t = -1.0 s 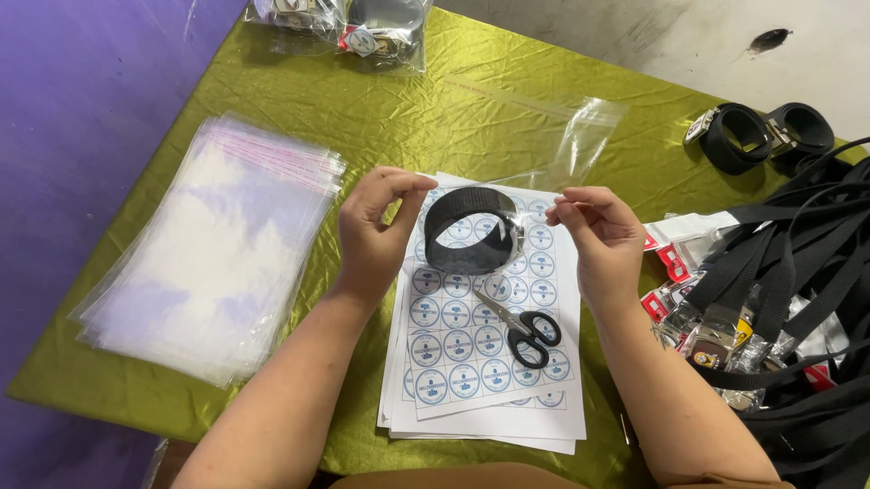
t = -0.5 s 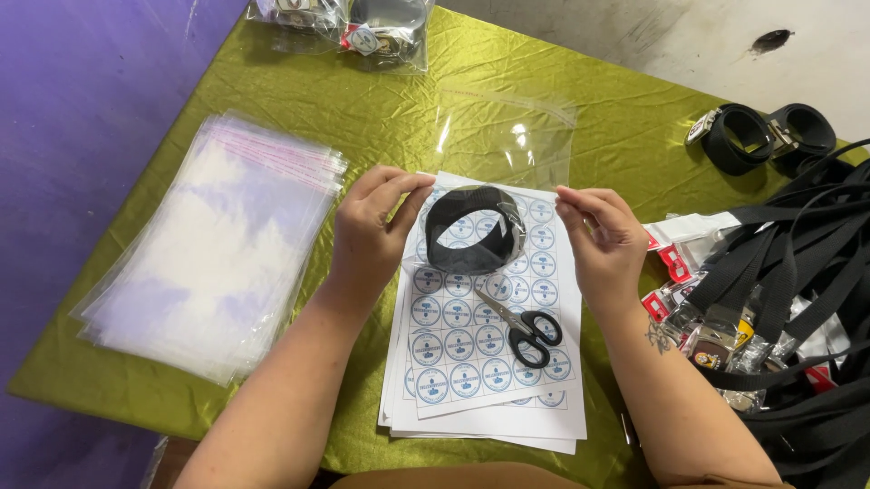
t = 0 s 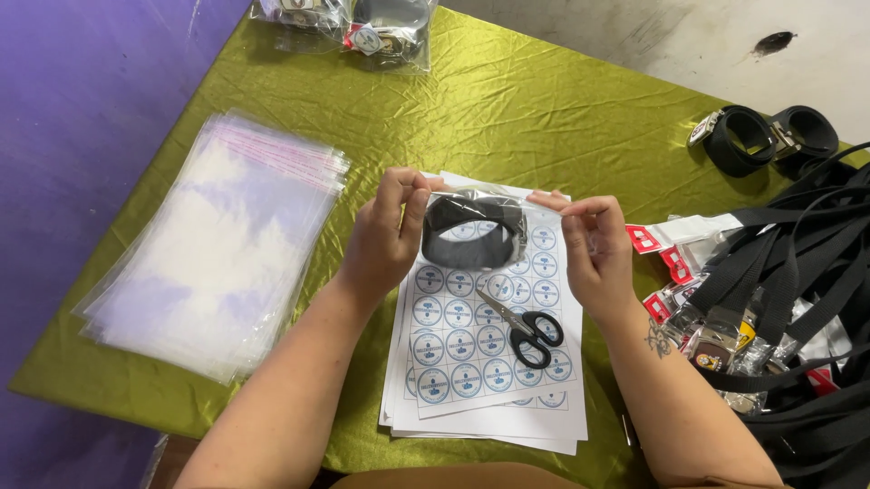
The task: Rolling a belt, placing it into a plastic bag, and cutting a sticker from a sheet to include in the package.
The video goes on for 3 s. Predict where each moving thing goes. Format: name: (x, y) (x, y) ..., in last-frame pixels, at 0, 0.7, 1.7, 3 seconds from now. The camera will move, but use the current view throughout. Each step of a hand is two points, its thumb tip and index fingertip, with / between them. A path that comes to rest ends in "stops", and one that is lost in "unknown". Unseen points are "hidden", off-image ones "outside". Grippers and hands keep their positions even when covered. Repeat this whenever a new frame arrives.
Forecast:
rolled black belt in clear plastic bag: (473, 230) (461, 194) (480, 209) (496, 46)
left hand: (427, 192)/(427, 194) (412, 183)/(448, 180) (436, 186)/(463, 195) (432, 194)/(437, 178)
right hand: (571, 219)/(570, 218) (561, 208)/(544, 215) (535, 212)/(518, 207) (526, 53)/(536, 51)

